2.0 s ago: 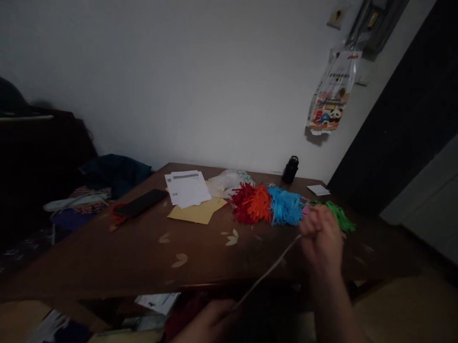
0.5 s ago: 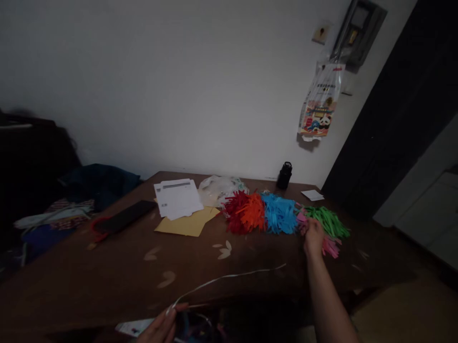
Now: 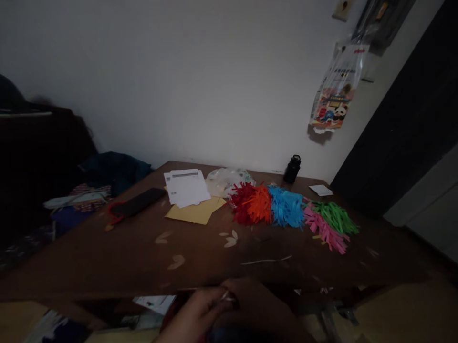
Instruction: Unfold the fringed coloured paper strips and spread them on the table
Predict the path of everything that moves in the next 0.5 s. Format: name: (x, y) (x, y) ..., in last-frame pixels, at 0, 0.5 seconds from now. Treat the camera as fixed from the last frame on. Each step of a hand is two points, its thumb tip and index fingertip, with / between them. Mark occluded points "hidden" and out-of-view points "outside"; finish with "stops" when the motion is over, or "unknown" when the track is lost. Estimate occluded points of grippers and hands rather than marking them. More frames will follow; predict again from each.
white ribbon string: (250, 263) (255, 304)
right hand: (220, 317)/(222, 308) (269, 308)/(260, 273)

